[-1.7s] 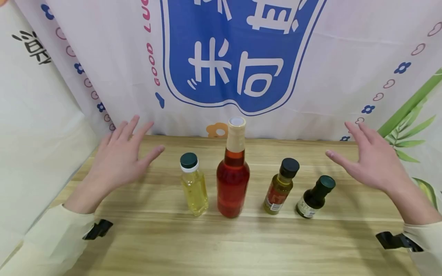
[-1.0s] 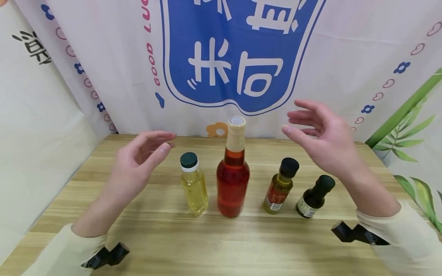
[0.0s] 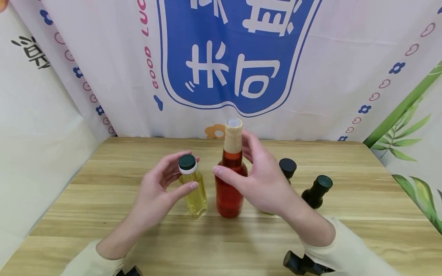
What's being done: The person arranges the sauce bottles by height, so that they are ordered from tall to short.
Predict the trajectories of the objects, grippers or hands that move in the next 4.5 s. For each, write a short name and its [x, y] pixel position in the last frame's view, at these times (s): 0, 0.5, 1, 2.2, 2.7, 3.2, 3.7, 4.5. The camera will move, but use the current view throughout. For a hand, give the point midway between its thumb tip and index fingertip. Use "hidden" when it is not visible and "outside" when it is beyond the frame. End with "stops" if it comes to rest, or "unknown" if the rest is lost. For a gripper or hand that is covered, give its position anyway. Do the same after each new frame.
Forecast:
tall red bottle with cream neck foil: [231, 173] [231, 174] [231, 174] [231, 175] [231, 175] [230, 175] [226, 163] [213, 143]
left hand: [189, 169] [188, 177] stops
right hand: [218, 148] [216, 168] [219, 171] [221, 175] [220, 175] [219, 174] [215, 164] [203, 143]

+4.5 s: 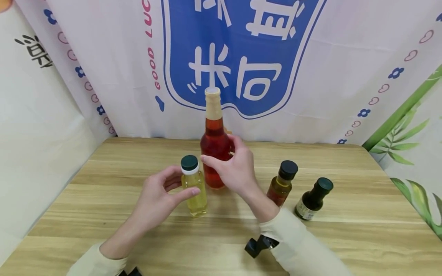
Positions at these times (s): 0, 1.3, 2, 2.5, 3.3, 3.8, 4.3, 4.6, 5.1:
tall red bottle with cream neck foil: [215, 144] [200, 125] stops
right hand: [205, 144] [193, 125] [191, 128] [190, 128] [193, 130] [194, 130] [194, 129] [194, 130] [197, 128]

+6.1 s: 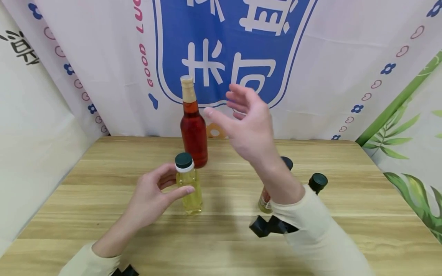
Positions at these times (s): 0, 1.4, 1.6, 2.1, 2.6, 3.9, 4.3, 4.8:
clear bottle of yellow oil with green cap: [189, 184] [189, 184] [188, 184] [189, 183] [189, 184] [190, 177] [199, 162] [216, 145]
small dark bottle with green cap: [316, 186] [316, 186] [316, 186] [307, 195] stops
left hand: [186, 178] [185, 179] [185, 178] [184, 177] [182, 179] [183, 169] [193, 154] [211, 137]
right hand: [213, 97] [313, 168] [310, 176] [307, 188] [303, 190] stops

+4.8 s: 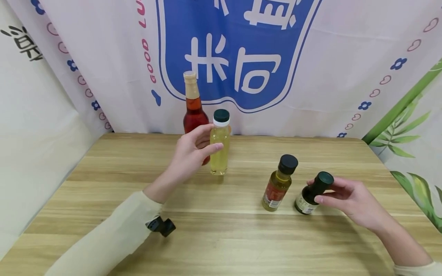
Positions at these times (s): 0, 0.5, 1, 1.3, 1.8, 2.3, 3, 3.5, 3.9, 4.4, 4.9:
clear bottle of yellow oil with green cap: [220, 143] [229, 136] [230, 138] stops
left hand: [214, 135] [222, 127] [224, 128] [224, 129] [225, 130] [225, 130] [225, 130] [225, 130] [222, 129] [245, 149] [276, 173]

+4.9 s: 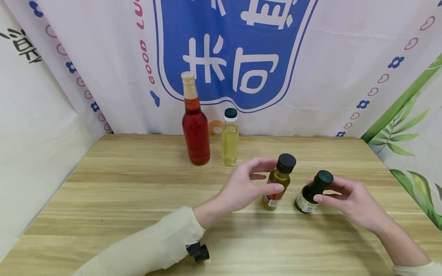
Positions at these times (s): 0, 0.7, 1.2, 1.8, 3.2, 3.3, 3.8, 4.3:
olive oil bottle with red label and black cap: [278, 182] [278, 183] [278, 183] [278, 183] [278, 182] [278, 182] [271, 167] [265, 149]
left hand: [274, 173] [278, 178] [278, 179] [278, 179] [278, 178] [278, 178] [271, 159] [263, 141]

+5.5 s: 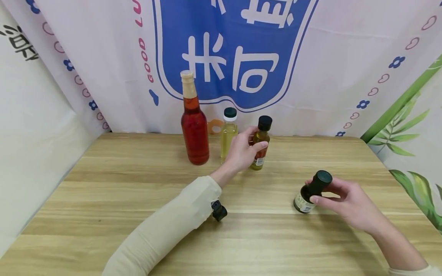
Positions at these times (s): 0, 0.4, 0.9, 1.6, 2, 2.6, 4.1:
small dark bottle with green cap: [311, 193] [311, 193] [311, 193] [311, 193] [310, 192] [310, 192] [290, 150]
right hand: [303, 189] [302, 190] [303, 190] [303, 190] [302, 189] [301, 188] [283, 145]

